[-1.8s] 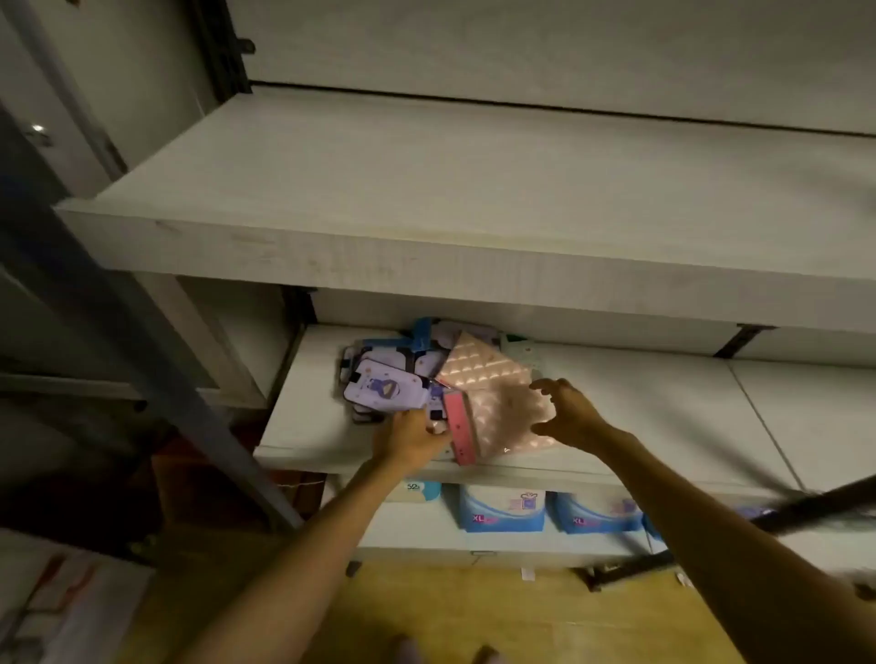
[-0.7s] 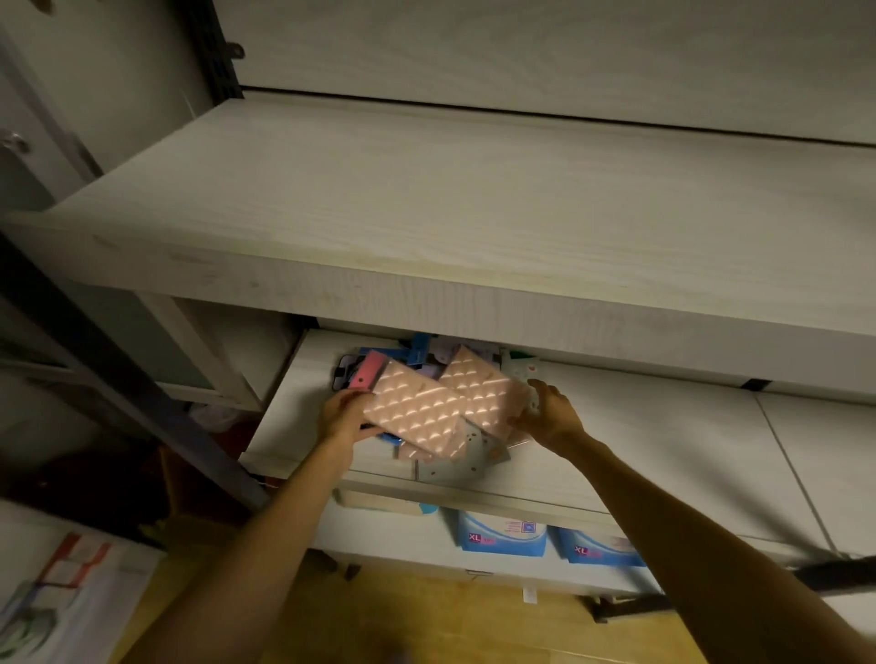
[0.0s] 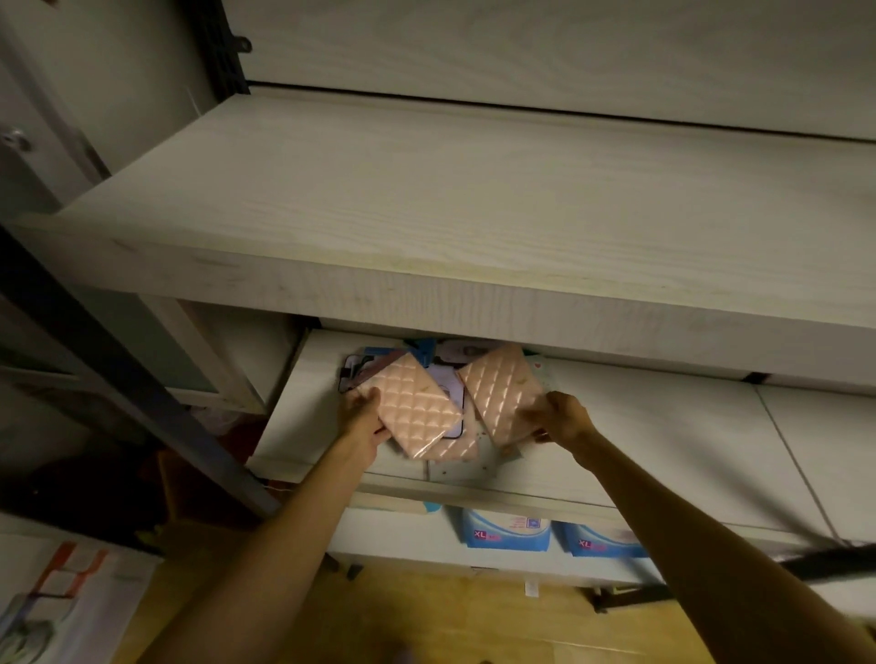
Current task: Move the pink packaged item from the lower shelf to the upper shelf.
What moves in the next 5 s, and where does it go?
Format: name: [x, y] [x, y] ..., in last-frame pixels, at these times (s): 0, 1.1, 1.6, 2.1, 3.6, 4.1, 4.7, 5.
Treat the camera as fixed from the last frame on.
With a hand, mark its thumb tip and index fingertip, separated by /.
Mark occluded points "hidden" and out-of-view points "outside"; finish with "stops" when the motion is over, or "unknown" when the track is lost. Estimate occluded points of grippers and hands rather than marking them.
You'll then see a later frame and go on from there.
pink quilted package: [413, 405] [704, 540] outside outside outside outside outside outside
pink quilted package: [504, 393] [869, 614] outside outside outside outside outside outside
left hand: [386, 394]/[379, 388] [687, 537]/[687, 519] outside outside outside outside outside outside
right hand: [525, 405]/[534, 401] outside/[869, 646] outside outside outside outside outside outside

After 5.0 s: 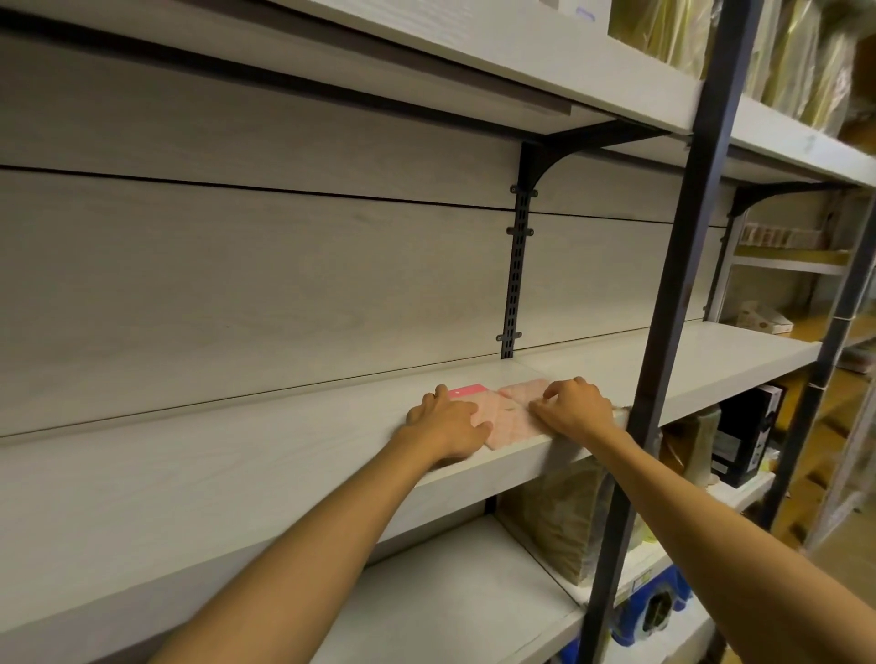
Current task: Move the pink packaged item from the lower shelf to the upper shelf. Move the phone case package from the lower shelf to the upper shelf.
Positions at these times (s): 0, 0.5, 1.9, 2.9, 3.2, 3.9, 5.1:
pink quilted package: [495, 418] [475, 413] stops
pink quilted package: [528, 396] [558, 398] stops
left hand: [489, 421]/[471, 409] [448, 413]/[435, 402] unknown
right hand: [531, 400]/[542, 400] [460, 387]/[468, 383] unknown

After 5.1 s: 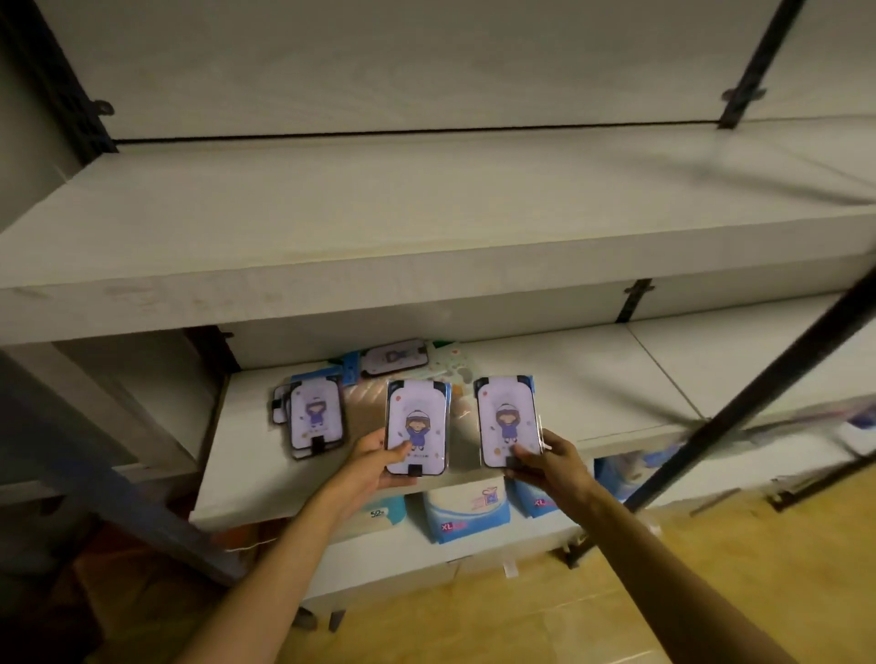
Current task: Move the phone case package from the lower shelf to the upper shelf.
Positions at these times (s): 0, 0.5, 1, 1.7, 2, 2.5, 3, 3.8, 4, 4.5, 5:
purple cartoon phone case package: [416, 427] [653, 465] outside outside outside outside outside outside stops
purple cartoon phone case package: [508, 422] [744, 468] outside outside outside outside outside outside stops
left hand: [414, 447]/[415, 433] [658, 492]/[650, 469] outside outside outside outside outside outside outside outside [732, 411]/[712, 382]
right hand: [514, 448]/[512, 439] [774, 512]/[757, 490] outside outside outside outside outside outside outside outside [782, 392]/[758, 382]

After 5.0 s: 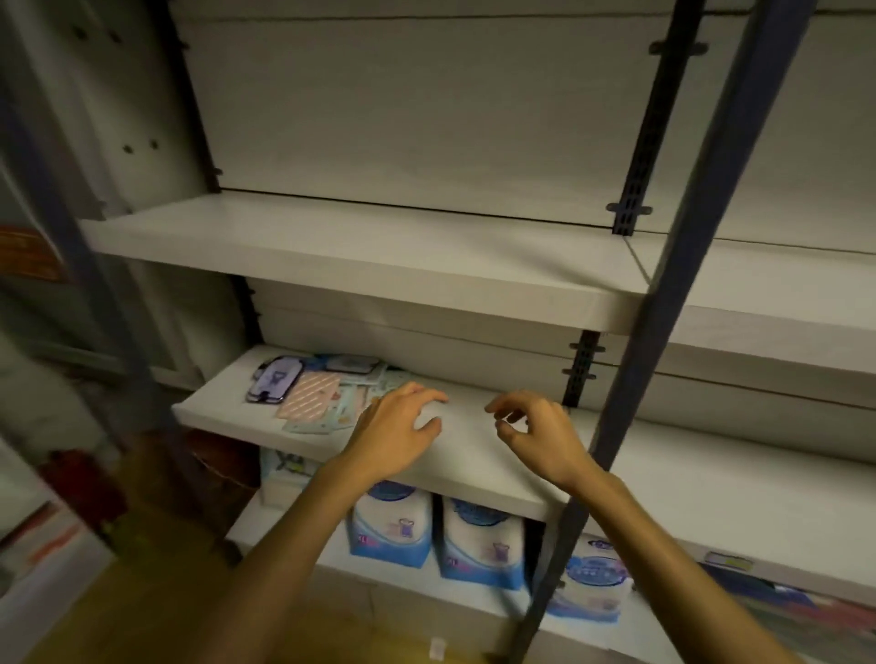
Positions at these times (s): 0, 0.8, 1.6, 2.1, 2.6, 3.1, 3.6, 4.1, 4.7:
purple cartoon phone case package: [275, 379] [275, 379] [270, 377] [247, 364] [252, 359] [318, 384] [439, 469] [670, 524] outside
purple cartoon phone case package: hidden hidden [276, 383] [277, 376] [281, 373] [357, 401] [503, 511] [789, 585] outside
left hand: [439, 418]/[447, 398] [284, 399]/[285, 400] [266, 391]/[251, 398] [232, 376]/[237, 376] [236, 371]/[242, 365] [298, 403]/[309, 392] [415, 500]/[426, 486] [637, 563]/[649, 539] outside
right hand: [500, 425]/[484, 411] [369, 405]/[364, 396] [293, 391]/[296, 391] [248, 398]/[279, 397] [274, 384]/[290, 384] [347, 424]/[358, 423] [491, 550]/[501, 545] [773, 637]/[794, 622] outside

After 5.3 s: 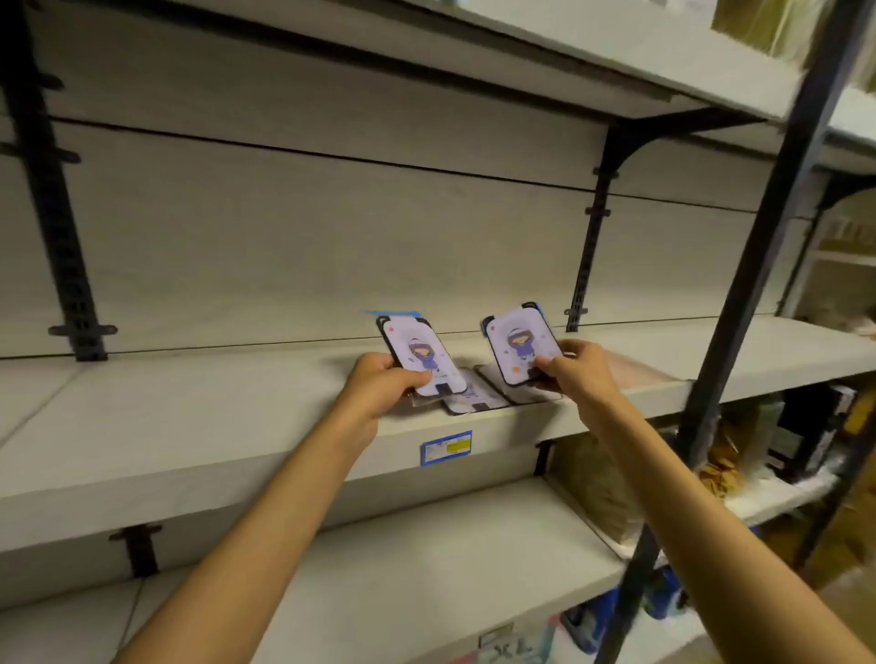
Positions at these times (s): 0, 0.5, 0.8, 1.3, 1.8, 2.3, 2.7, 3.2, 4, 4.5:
purple cartoon phone case package: [422, 355] [457, 376] [459, 383] [464, 385] [465, 384] [452, 384] stops
purple cartoon phone case package: [523, 344] [513, 371] [513, 379] [512, 381] [516, 379] stops
left hand: [424, 383]/[426, 372] [453, 389]/[453, 378] [451, 387]/[434, 383] [457, 392]/[449, 372] [461, 391]/[451, 373] [396, 420]/[400, 398] [85, 658]/[115, 597] outside outside outside
right hand: [536, 360]/[540, 351] [534, 376]/[540, 386] [544, 386]/[529, 382] [543, 383]/[533, 378] [544, 381]/[541, 370] [448, 406]/[436, 388] [145, 609]/[141, 575] outside outside outside

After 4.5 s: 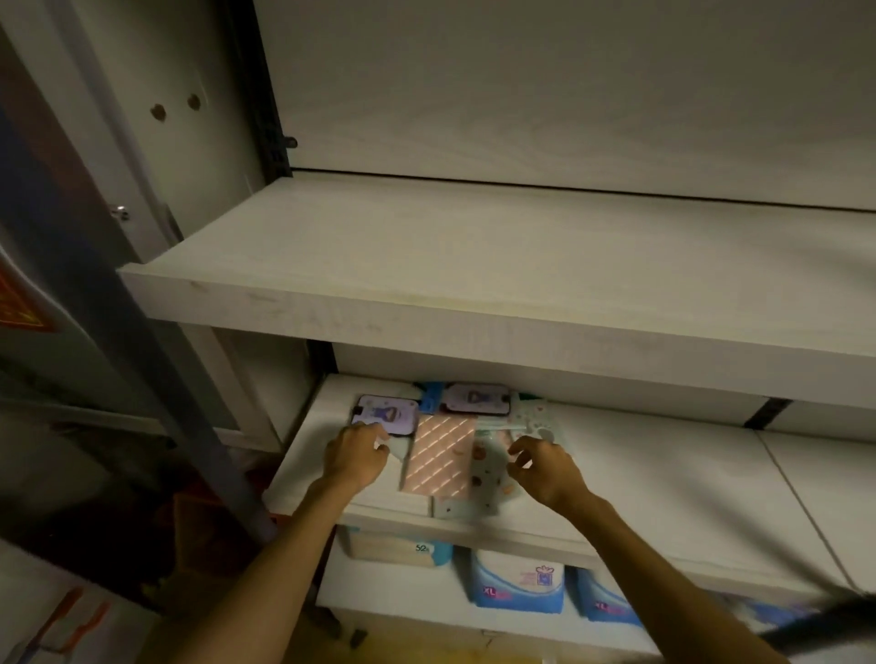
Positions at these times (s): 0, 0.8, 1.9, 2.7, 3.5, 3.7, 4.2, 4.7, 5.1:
purple cartoon phone case package: [386, 415] [382, 425] [354, 415] [562, 501] outside outside outside outside outside
purple cartoon phone case package: [476, 398] [472, 398] [504, 419] [675, 526] outside outside outside outside outside
left hand: [382, 445]/[388, 437] [373, 437]/[364, 418] [347, 436]/[350, 426] [548, 540]/[552, 518] outside outside outside outside outside
right hand: [507, 466]/[507, 453] [489, 430]/[490, 403] [499, 438]/[520, 439] [697, 566]/[695, 560] outside outside outside outside outside

